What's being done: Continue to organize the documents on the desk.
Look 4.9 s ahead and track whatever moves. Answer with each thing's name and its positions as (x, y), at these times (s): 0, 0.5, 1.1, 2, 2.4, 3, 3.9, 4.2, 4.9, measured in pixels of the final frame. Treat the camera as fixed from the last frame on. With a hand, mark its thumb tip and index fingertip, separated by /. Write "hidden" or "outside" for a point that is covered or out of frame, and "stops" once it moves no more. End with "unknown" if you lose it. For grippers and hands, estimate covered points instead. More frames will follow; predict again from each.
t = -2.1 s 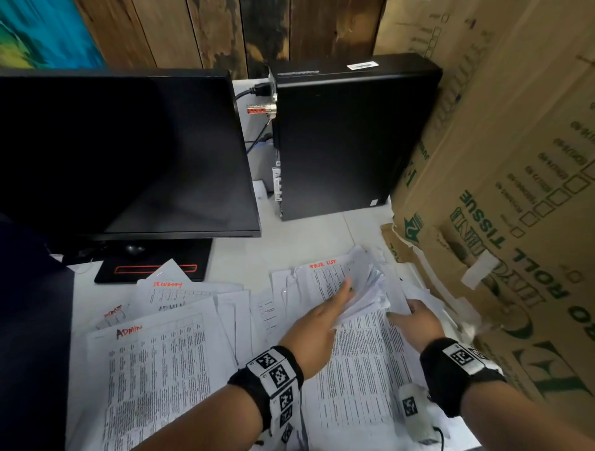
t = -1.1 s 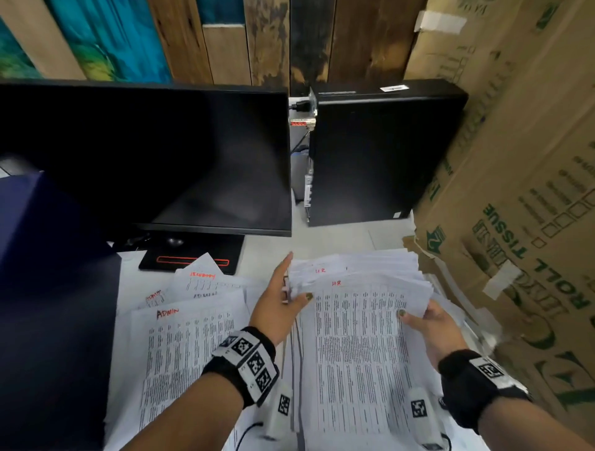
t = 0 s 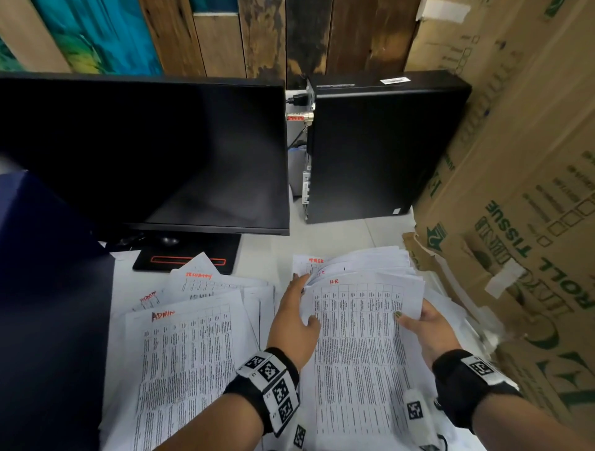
stack of papers marked HR: (361, 349) (360, 353) (320, 280) (235, 312) (236, 299) (259, 252) (206, 288) (220, 291) (205, 323)
left hand: (311, 315)/(308, 273) (318, 314)/(321, 292) (247, 264)/(243, 251) (160, 333)/(143, 313) (146, 312)/(146, 295) (182, 315)/(168, 293) (153, 327)/(136, 305) (180, 352)/(164, 327) (144, 324)/(160, 298)
right hand: (395, 317)/(395, 298) (395, 316)/(396, 299) (403, 295)/(395, 291) (298, 319)/(295, 297) (284, 295)/(292, 274) (293, 292)/(294, 272) (253, 294)/(256, 272) (259, 303)/(256, 293) (204, 311)/(157, 297)

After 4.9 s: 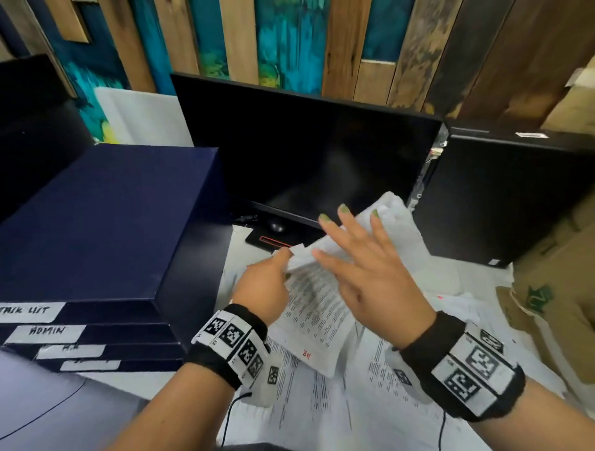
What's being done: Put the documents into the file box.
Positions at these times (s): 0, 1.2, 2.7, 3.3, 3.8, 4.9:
stack of papers marked HR: (330, 284) (202, 438) (450, 358) (381, 368) (203, 442) (100, 440)
printed sheet marked ADMIN: (293, 391) (293, 391) (278, 361) (284, 340) hidden (251, 348)
left hand: (279, 272)/(293, 258) (103, 420)/(112, 400) (207, 373)/(211, 356) (261, 399)/(258, 368) (118, 408)/(152, 395) (31, 367)/(58, 382)
right hand: (341, 270)/(314, 248) (231, 362)/(224, 357) (520, 341)/(514, 332) (434, 334)/(430, 332) (239, 418)/(266, 366) (155, 401)/(171, 391)

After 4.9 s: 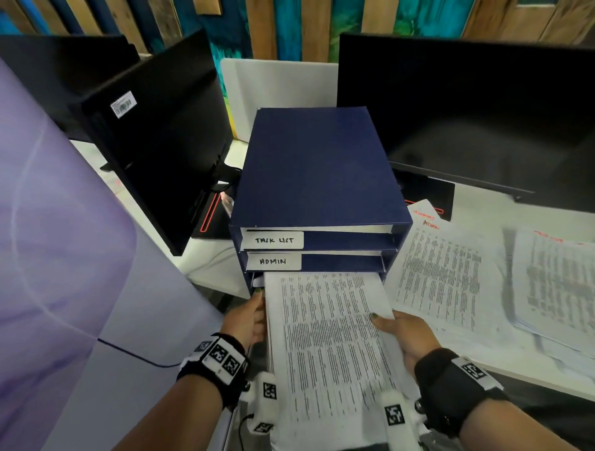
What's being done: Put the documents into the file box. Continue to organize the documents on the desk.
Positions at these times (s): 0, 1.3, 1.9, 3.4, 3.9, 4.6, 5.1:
stack of papers marked HR: (327, 344) (317, 278) hidden hidden hidden hidden hidden
printed sheet marked ADMIN: (444, 279) (444, 279) (444, 279) (448, 257) (462, 267) hidden hidden
paper stack with red TASK LIST heading: (558, 288) (558, 288) (558, 288) (558, 288) (565, 294) outside outside
left hand: (262, 290)/(274, 304) (283, 285)/(280, 280) (304, 296)/(293, 269) (460, 274)/(450, 257) (476, 262)/(457, 271) (435, 250)/(418, 246) (431, 241)/(410, 243)
right hand: (367, 317)/(367, 313) (349, 288)/(350, 276) (327, 300)/(335, 269) (589, 294)/outside outside outside outside

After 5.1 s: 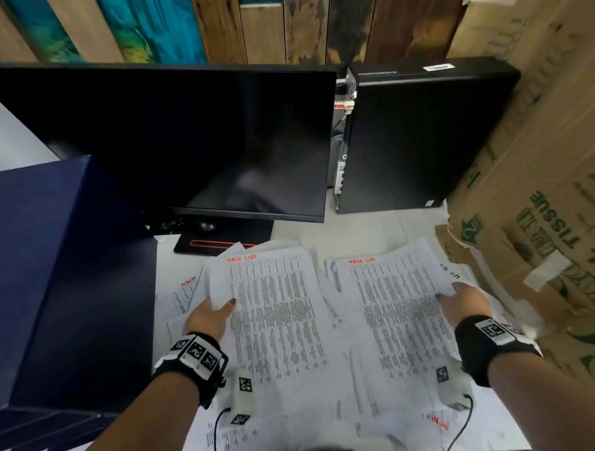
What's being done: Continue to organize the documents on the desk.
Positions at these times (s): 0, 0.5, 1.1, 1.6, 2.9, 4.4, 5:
paper stack with red TASK LIST heading: (400, 316) (409, 300) (314, 272) (280, 270) (260, 276) (258, 315) (258, 315)
sheet with red TASK LIST heading: (271, 316) (269, 305) (235, 291) hidden hidden hidden hidden
sheet with black TASK LIST heading: (456, 275) (456, 275) (456, 275) (456, 275) (456, 275) (402, 316) (420, 366)
left hand: (233, 299)/(219, 302) (224, 286)/(220, 276) (232, 264)/(239, 256) (216, 257)/(212, 250) (196, 260)/(202, 249) (326, 310)/(340, 306) (339, 288)/(342, 275)
right hand: (438, 295)/(452, 285) (449, 263)/(443, 260) (360, 253)/(353, 245) (335, 257)/(343, 254) (326, 267)/(329, 258) (447, 306)/(451, 307) (448, 347)/(451, 330)

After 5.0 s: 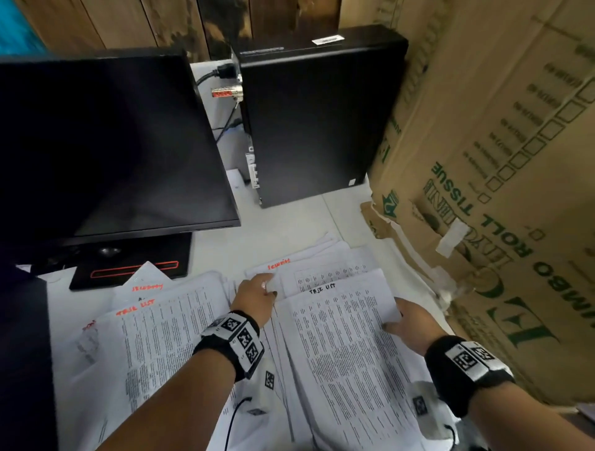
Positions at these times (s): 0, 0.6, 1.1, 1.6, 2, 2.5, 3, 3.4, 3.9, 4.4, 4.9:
sheet with black TASK LIST heading: (353, 358) (362, 384) (362, 384) (366, 363) (349, 331) (307, 295) (307, 295) (307, 295) (313, 283) (188, 336) (162, 372)
second printed sheet marked ADMIN: (325, 272) (325, 272) (344, 298) (274, 283) (176, 235) (193, 274) (351, 362) (364, 375) (360, 362) (328, 358) (312, 355)
left hand: (272, 290)/(274, 275) (300, 296)/(282, 284) (314, 313)/(303, 298) (243, 276)/(233, 258) (182, 251)/(162, 231) (207, 270)/(195, 247) (228, 289)/(237, 285) (287, 318)/(285, 303) (279, 290)/(284, 282) (112, 329)/(108, 317) (95, 378)/(78, 371)
right hand: (382, 324)/(384, 306) (396, 341)/(391, 333) (390, 341)/(386, 331) (397, 318)/(392, 298) (397, 292)/(399, 263) (310, 285)/(306, 272) (394, 265)/(384, 266) (396, 290)/(384, 296) (392, 281)/(372, 273) (355, 262)/(330, 265) (308, 289)/(302, 247)

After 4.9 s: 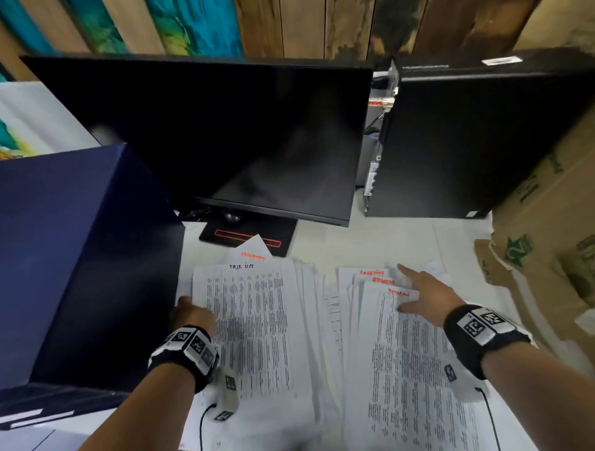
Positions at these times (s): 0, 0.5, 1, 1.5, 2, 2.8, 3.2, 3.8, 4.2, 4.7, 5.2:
sheet with black TASK LIST heading: (246, 330) (237, 314) stops
second printed sheet marked ADMIN: (414, 372) (415, 377) (427, 404) (433, 396) (431, 389) (427, 380) (420, 380) (423, 379) (420, 386) (424, 388) (444, 376)
second sheet with black TASK LIST heading: hidden hidden hidden hidden hidden hidden hidden hidden (373, 305) (401, 283) (366, 288)
left hand: (203, 313)/(192, 303) (292, 286)/(307, 289) (360, 308)/(354, 296) (368, 295)/(377, 297) (376, 311)/(360, 274) (357, 292)/(371, 287) (362, 305)/(379, 296) (357, 297)/(368, 292) (343, 292)/(345, 278) (356, 294)/(355, 293) (335, 294)/(337, 291)
right hand: (395, 308)/(399, 265) (401, 312)/(396, 292) (428, 331)/(409, 316) (419, 316)/(415, 301) (424, 314)/(420, 282) (415, 308)/(404, 292) (407, 313)/(404, 304) (417, 300)/(407, 263) (415, 325)/(409, 311) (426, 319)/(423, 314) (452, 299)/(444, 297)

